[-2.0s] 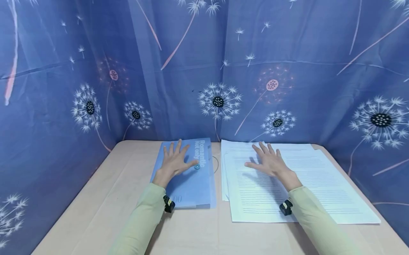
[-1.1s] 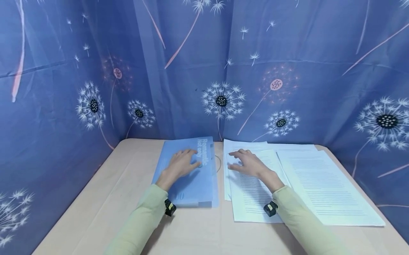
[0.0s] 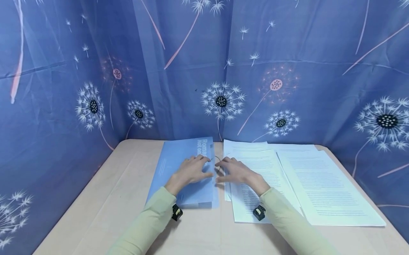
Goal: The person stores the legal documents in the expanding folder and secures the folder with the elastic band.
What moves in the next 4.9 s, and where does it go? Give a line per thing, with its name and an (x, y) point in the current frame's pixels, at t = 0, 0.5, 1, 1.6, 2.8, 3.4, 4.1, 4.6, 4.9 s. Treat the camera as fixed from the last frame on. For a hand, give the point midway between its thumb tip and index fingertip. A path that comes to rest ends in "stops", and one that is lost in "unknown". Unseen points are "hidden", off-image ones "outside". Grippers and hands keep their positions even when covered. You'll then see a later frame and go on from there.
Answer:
left hand: (214, 167) (217, 169) (218, 170) (214, 166) (200, 154) (193, 149) (182, 145) (179, 142) (178, 142)

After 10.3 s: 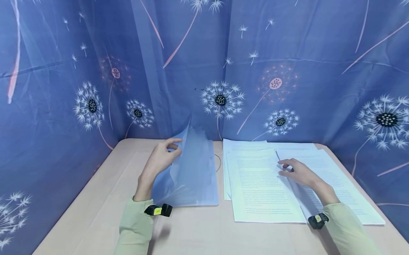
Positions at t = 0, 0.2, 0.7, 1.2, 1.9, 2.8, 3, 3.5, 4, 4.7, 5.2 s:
white printed document: (263, 182) (263, 182) (263, 182) (264, 181) (263, 179) (262, 168) (263, 165) (261, 158) (257, 151) (248, 141) (241, 137)
right hand: (281, 168) (280, 169) (277, 171) (279, 170) (278, 166) (281, 153) (281, 150) (280, 143) (276, 137) (270, 129) (264, 125)

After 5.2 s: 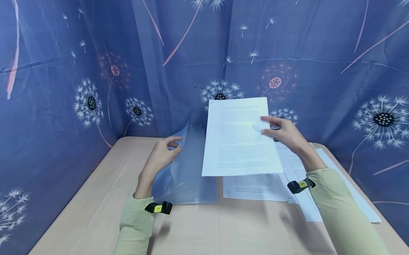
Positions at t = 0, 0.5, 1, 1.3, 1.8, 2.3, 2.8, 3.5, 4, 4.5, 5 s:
white printed document: (240, 136) (231, 135) (220, 139) (215, 142) (210, 146) (206, 147) (202, 149) (199, 151) (197, 152) (194, 154) (190, 153)
right hand: (263, 124) (254, 122) (243, 126) (238, 128) (230, 131) (225, 134) (221, 131) (216, 133) (213, 136) (207, 138) (200, 140)

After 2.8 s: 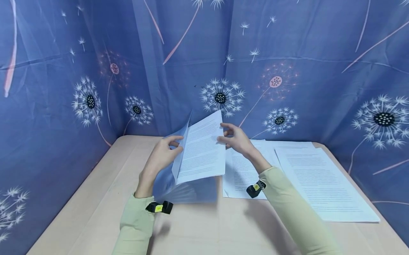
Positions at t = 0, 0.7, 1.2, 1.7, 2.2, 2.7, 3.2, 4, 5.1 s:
white printed document: (202, 148) (199, 150) (197, 151) (194, 153) (190, 153) (190, 153) stops
right hand: (221, 130) (216, 133) (213, 135) (207, 137) (200, 140) (197, 144) (195, 148) (199, 148) (225, 147)

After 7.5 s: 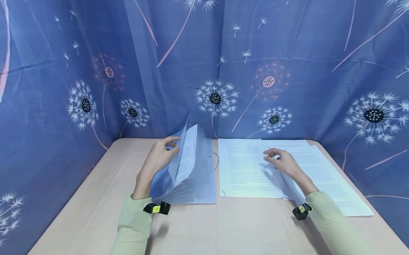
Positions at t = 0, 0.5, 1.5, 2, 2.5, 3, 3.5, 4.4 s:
right hand: (267, 156) (272, 159) (273, 164) (269, 166) (268, 167) (269, 165) (268, 164) (272, 159)

